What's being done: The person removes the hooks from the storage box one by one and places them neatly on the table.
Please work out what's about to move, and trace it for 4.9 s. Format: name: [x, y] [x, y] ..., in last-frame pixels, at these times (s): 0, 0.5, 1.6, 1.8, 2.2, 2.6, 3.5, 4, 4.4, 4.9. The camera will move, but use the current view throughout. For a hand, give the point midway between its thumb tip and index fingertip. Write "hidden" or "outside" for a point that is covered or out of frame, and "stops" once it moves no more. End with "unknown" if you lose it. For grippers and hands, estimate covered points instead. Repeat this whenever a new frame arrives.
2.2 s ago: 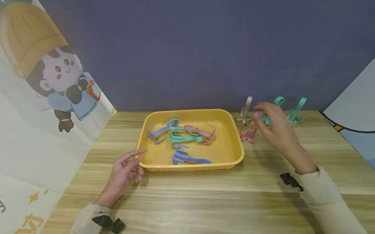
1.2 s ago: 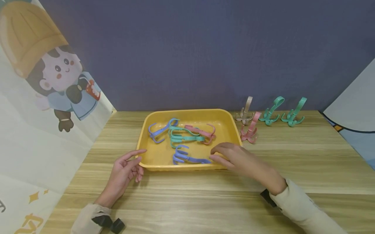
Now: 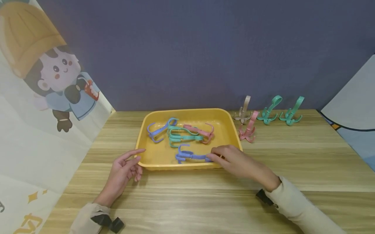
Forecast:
blue plastic hook: [192, 155] [199, 154] [221, 146] [223, 145] [230, 140] [243, 129] [276, 115] [278, 121] [276, 125] [277, 125]
right hand: [214, 162] [214, 154] [223, 138] [226, 136] [235, 129] [252, 118] [289, 98] [287, 106] [286, 111] [288, 111]

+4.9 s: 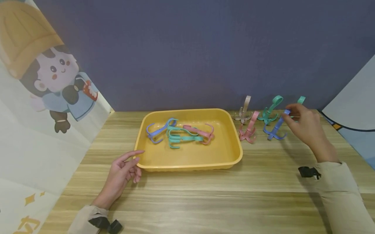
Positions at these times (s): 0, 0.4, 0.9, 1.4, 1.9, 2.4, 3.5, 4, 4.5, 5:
green plastic hook: [183, 138] [183, 138] [183, 138] [183, 138] [183, 138] [183, 137] [186, 152] [182, 145] [182, 142] [189, 143]
right hand: [289, 111] [290, 108] [281, 106] [233, 124] [197, 136] [196, 138] [201, 146] [198, 147] [197, 145] [197, 136]

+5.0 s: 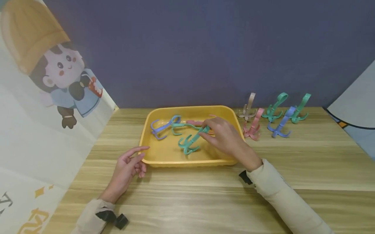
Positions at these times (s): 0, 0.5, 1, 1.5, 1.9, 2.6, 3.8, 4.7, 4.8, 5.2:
green plastic hook: [193, 140] [203, 136] [215, 139] [235, 133] [257, 120] [304, 105] [313, 118] [312, 122] stops
right hand: [202, 133] [207, 123] [219, 128] [238, 119] [261, 107] [311, 87] [322, 98] [325, 102] [326, 101] [322, 95]

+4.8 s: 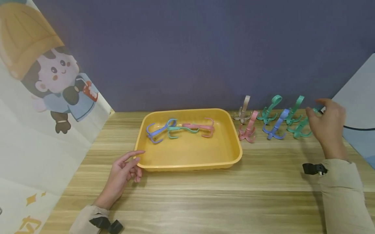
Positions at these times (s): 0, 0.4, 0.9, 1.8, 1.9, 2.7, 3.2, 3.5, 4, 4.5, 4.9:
right hand: [318, 103] [315, 97] [291, 95] [195, 126] [193, 133] [187, 129] [187, 130] [185, 126] [185, 120] [192, 119] [200, 118]

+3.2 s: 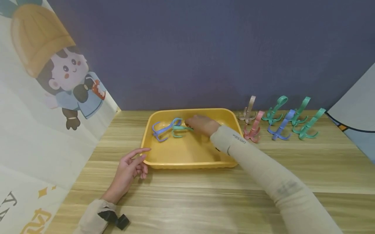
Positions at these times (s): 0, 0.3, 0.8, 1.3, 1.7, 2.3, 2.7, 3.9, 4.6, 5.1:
pink plastic hook: hidden hidden [204, 128] [208, 126] [212, 125] [217, 126] [219, 128] [252, 131] [263, 139] [260, 143]
right hand: [192, 129] [191, 125] [191, 119] [197, 118] [206, 117] [214, 118] [219, 117] [258, 120] [266, 127] [263, 134]

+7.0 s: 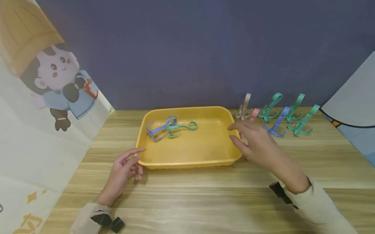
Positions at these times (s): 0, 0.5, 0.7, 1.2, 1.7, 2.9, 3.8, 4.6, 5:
green plastic hook: [181, 127] [181, 127] [181, 127] [181, 127] [181, 126] [181, 126] [191, 132] [204, 130] [219, 134]
right hand: [232, 134] [203, 123] [193, 118] [183, 115] [191, 126] [191, 122] [192, 121] [208, 118] [226, 122]

